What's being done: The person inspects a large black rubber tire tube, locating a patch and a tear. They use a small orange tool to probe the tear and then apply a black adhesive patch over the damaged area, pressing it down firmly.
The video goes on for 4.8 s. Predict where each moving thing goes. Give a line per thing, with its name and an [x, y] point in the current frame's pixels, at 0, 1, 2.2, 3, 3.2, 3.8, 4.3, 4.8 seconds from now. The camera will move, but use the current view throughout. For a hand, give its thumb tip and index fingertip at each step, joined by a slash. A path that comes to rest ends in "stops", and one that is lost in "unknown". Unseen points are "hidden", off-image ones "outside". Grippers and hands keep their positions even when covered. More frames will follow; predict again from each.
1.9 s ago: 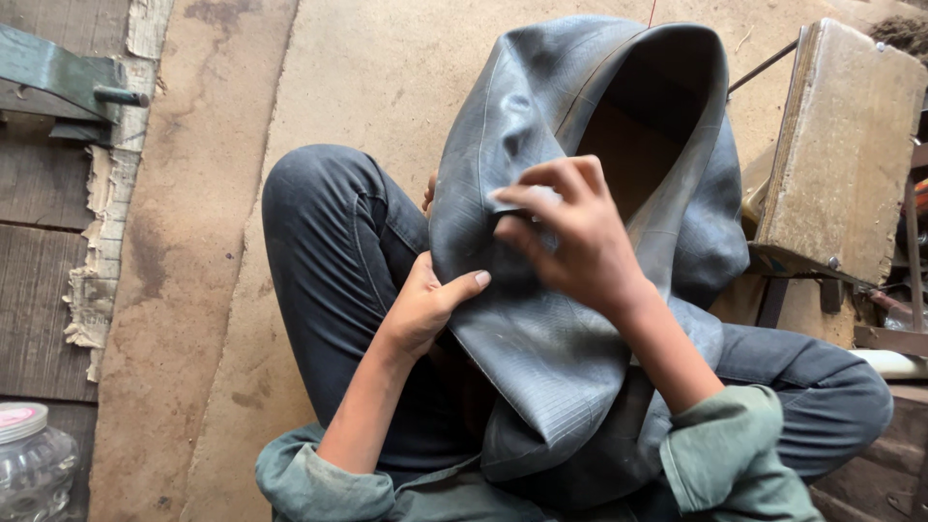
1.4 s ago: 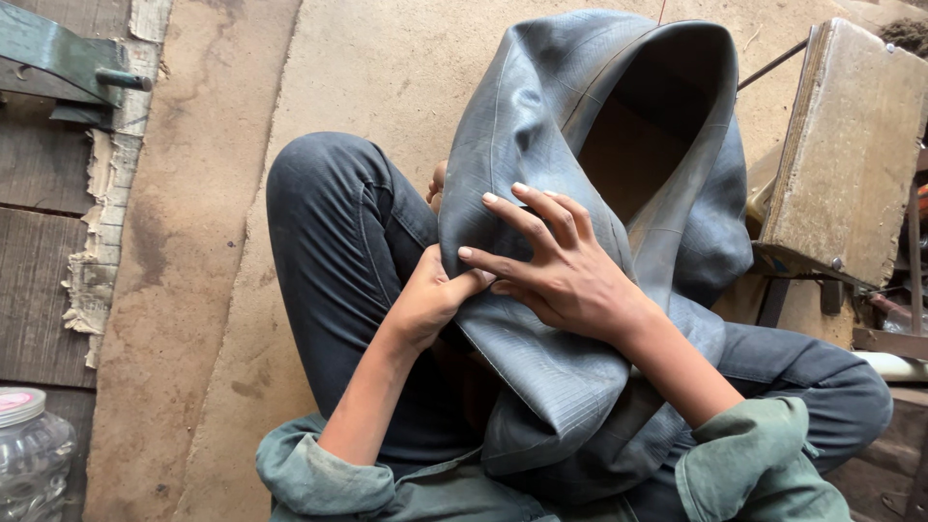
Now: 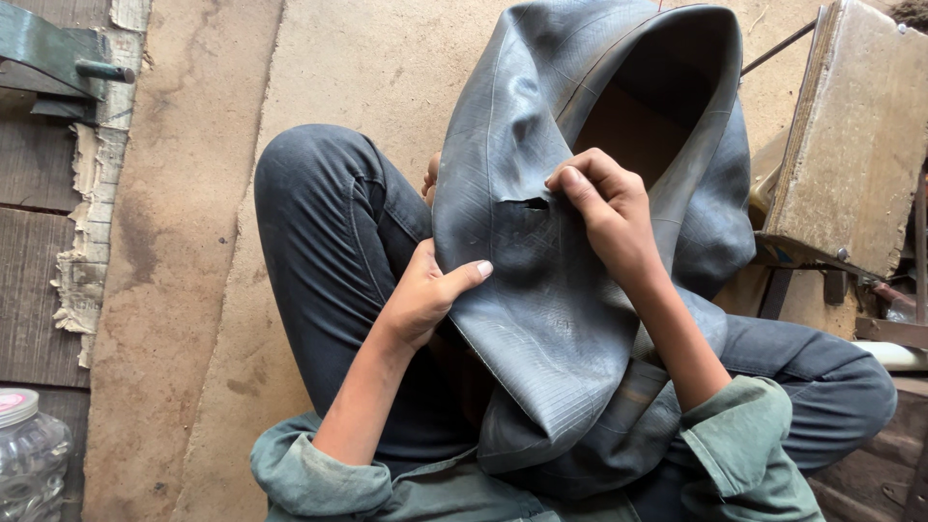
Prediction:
right hand: [563, 173]/[555, 186] [507, 191]/[508, 185] [530, 222]/[526, 194] [521, 212]/[519, 202] [518, 209]/[521, 200] [549, 207]/[550, 197] [532, 222]/[538, 208] [529, 225]/[540, 210]

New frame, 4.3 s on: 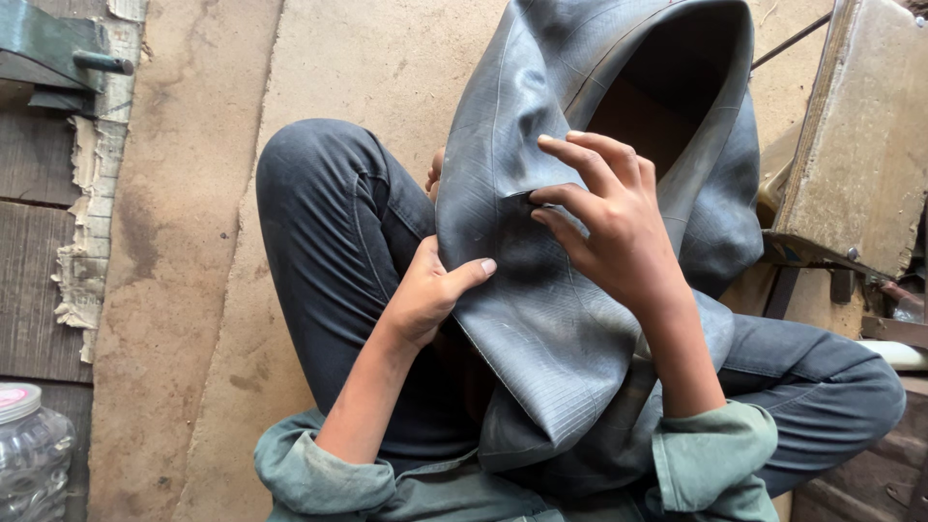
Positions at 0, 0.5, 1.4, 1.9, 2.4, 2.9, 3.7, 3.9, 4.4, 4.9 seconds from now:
black rubber inner tube: [567, 249] [566, 250] [566, 250] [565, 251] [568, 251] [564, 254] [565, 262] [562, 264] [568, 265] [566, 272]
left hand: [491, 263]/[497, 238] [490, 262]/[498, 239] [489, 263]/[493, 239] [489, 266]/[495, 243] [488, 266]/[493, 241] [502, 228]/[482, 165] [507, 214]/[496, 215] [506, 214]/[503, 198] [505, 228]/[507, 208] [506, 223]/[503, 221]
right hand: [535, 220]/[541, 205] [533, 222]/[544, 207] [550, 218]/[559, 188] [540, 227]/[535, 193] [538, 212]/[546, 206] [534, 210]/[545, 206] [539, 222]/[546, 203] [534, 220]/[548, 205] [543, 217]/[539, 202] [525, 238]/[534, 221]

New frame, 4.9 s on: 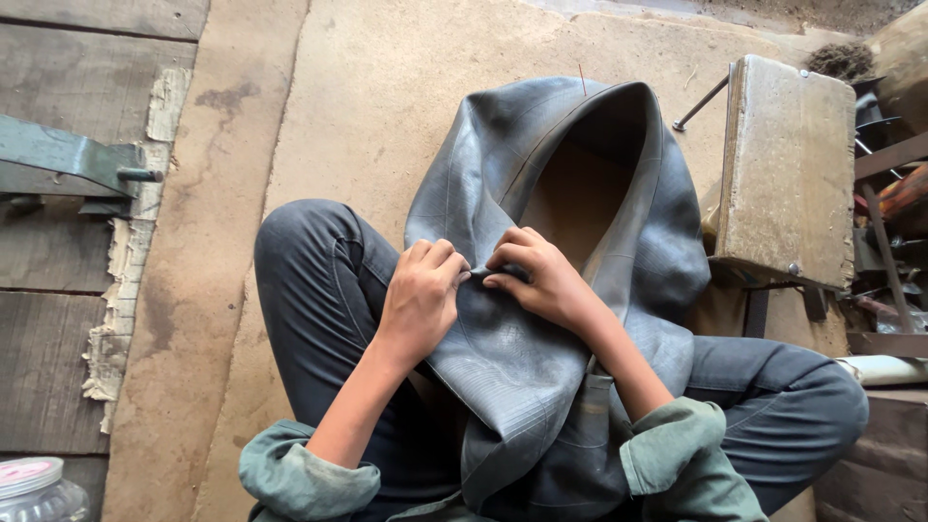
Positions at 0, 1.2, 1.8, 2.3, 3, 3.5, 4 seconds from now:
black rubber inner tube: [525, 310] [527, 310] [524, 299] [522, 291] [520, 292] [521, 287] [515, 271]
right hand: [487, 285]/[493, 270] [495, 276]/[500, 270] [498, 267]/[504, 274] [497, 257]/[497, 266] [488, 271]/[487, 256] [496, 246]/[506, 248] [534, 216]/[522, 228]

